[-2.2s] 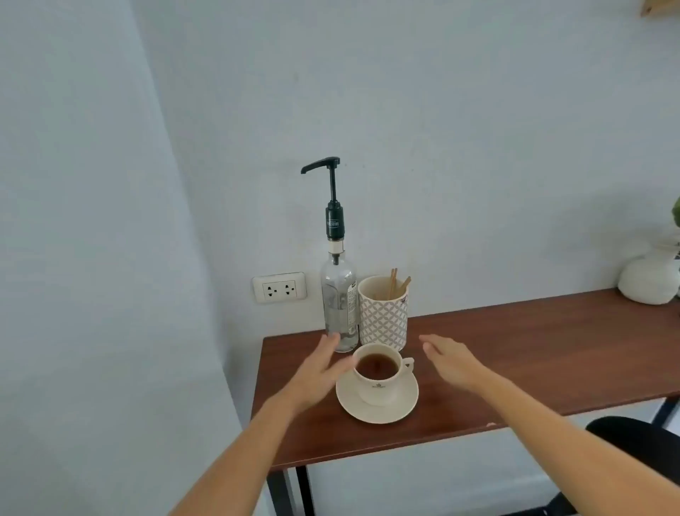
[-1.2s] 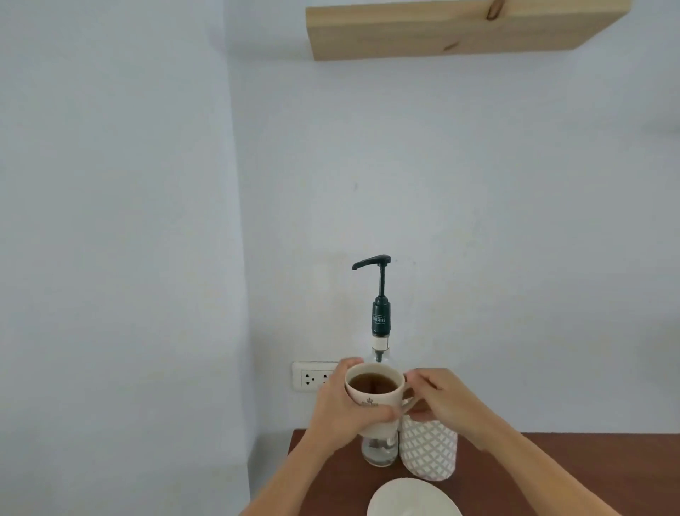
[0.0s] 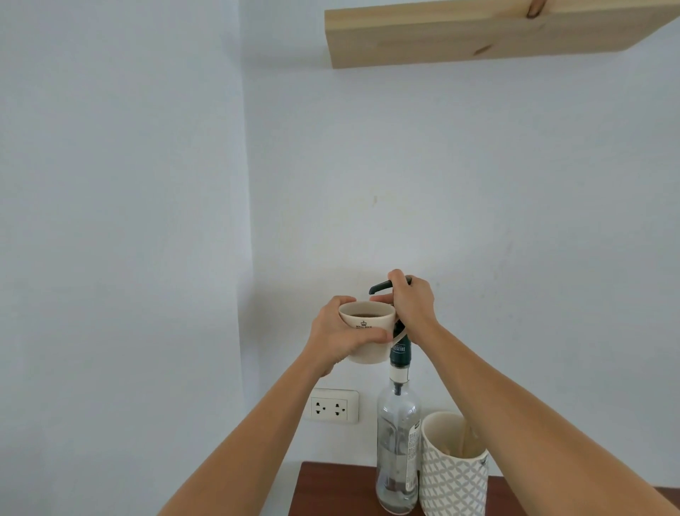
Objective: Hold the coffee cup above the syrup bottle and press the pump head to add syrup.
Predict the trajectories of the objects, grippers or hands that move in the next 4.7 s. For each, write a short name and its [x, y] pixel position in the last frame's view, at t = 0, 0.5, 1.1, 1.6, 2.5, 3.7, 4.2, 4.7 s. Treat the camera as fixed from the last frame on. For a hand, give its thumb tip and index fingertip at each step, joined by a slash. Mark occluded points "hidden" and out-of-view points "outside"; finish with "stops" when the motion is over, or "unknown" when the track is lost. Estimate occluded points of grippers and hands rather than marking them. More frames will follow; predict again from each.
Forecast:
white coffee cup: [368, 331] [368, 332] [367, 335] [368, 330] [370, 330] [370, 334] [375, 345] [417, 460]
left hand: [394, 335]/[363, 303] [393, 335]/[363, 304] [394, 337]/[363, 305] [395, 332]/[365, 301] [397, 332]/[365, 300] [395, 335]/[363, 304] [404, 352]/[366, 311] [452, 500]/[412, 423]
right hand: [392, 279]/[381, 291] [393, 281]/[381, 293] [393, 284]/[382, 297] [394, 279]/[380, 292] [394, 276]/[385, 289] [396, 282]/[387, 294] [423, 285]/[418, 312] [460, 420]/[440, 443]

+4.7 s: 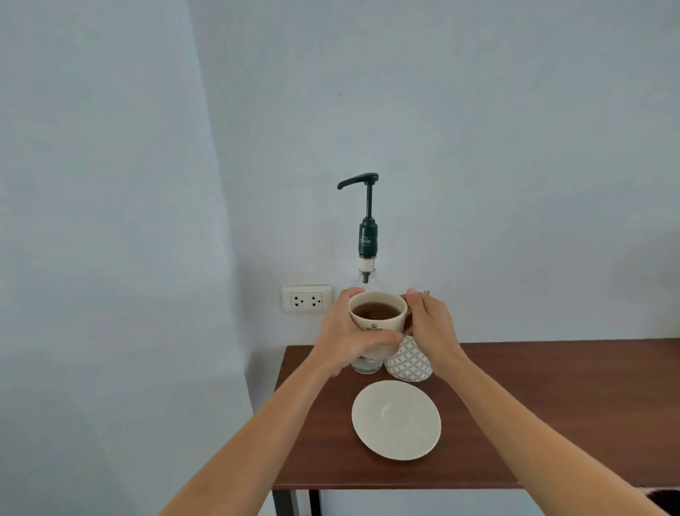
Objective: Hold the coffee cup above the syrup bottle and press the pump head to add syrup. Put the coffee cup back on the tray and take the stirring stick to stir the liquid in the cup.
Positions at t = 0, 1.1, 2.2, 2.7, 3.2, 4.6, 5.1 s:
white coffee cup: [377, 322] [399, 408] stops
wooden stirring stick: hidden hidden [411, 301] [407, 381] [398, 370] [401, 362] [412, 373]
left hand: [401, 341]/[374, 295] [427, 430]/[392, 373] stops
right hand: [414, 292]/[397, 312] [426, 378]/[410, 388] [407, 302]/[413, 312] [408, 355]/[411, 372] [399, 349]/[402, 366] [400, 340]/[403, 360] [406, 344]/[415, 366]

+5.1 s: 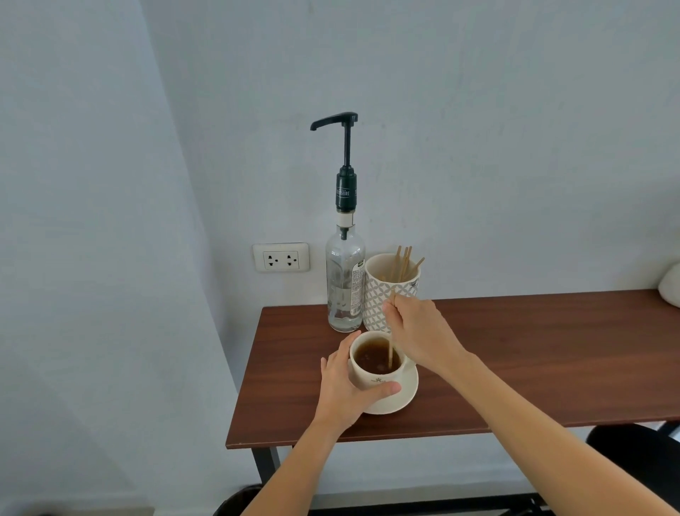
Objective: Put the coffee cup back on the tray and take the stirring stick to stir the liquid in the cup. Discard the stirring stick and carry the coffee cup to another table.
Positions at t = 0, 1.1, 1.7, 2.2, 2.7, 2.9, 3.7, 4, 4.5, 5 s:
wooden stirring stick: [391, 331] [385, 330] [417, 313] [378, 300] [161, 427] [183, 454] hidden hidden hidden hidden
left hand: [404, 382]/[371, 332] [404, 383]/[373, 333] [406, 386]/[371, 328] [202, 351]/[199, 340] [166, 360]/[147, 337] [172, 365]/[151, 341] [226, 359]/[212, 329] [353, 400]/[328, 342] [376, 369]/[349, 328] [360, 385]/[339, 343]
right hand: [385, 301]/[395, 323] [388, 300]/[390, 321] [431, 281]/[424, 300] [405, 273]/[387, 293] [175, 414]/[164, 430] [196, 440]/[183, 449] [330, 403]/[323, 408] [424, 384]/[428, 367] [414, 350]/[404, 342] [403, 376]/[410, 355]

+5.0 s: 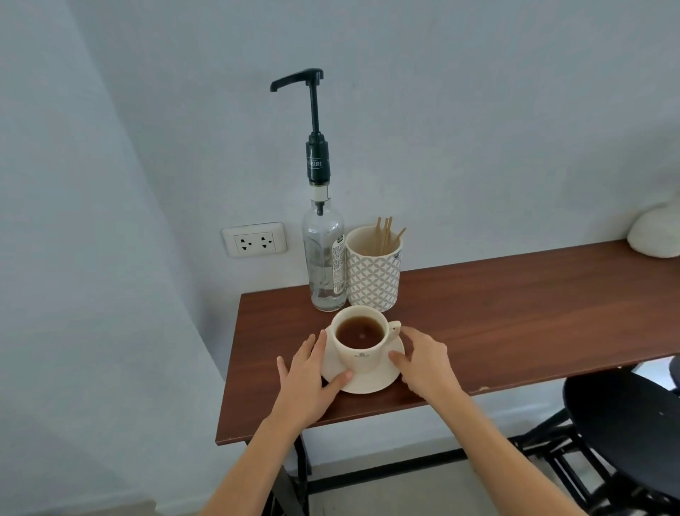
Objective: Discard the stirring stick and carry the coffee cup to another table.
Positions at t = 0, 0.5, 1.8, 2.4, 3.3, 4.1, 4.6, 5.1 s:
white coffee cup: [360, 339] [367, 353] outside hidden hidden hidden hidden hidden
white saucer: [362, 357] [367, 372] outside hidden hidden hidden hidden hidden
left hand: [350, 364]/[325, 323] [351, 385]/[330, 344] outside unknown
right hand: [393, 350]/[398, 328] [390, 385]/[398, 364] outside unknown

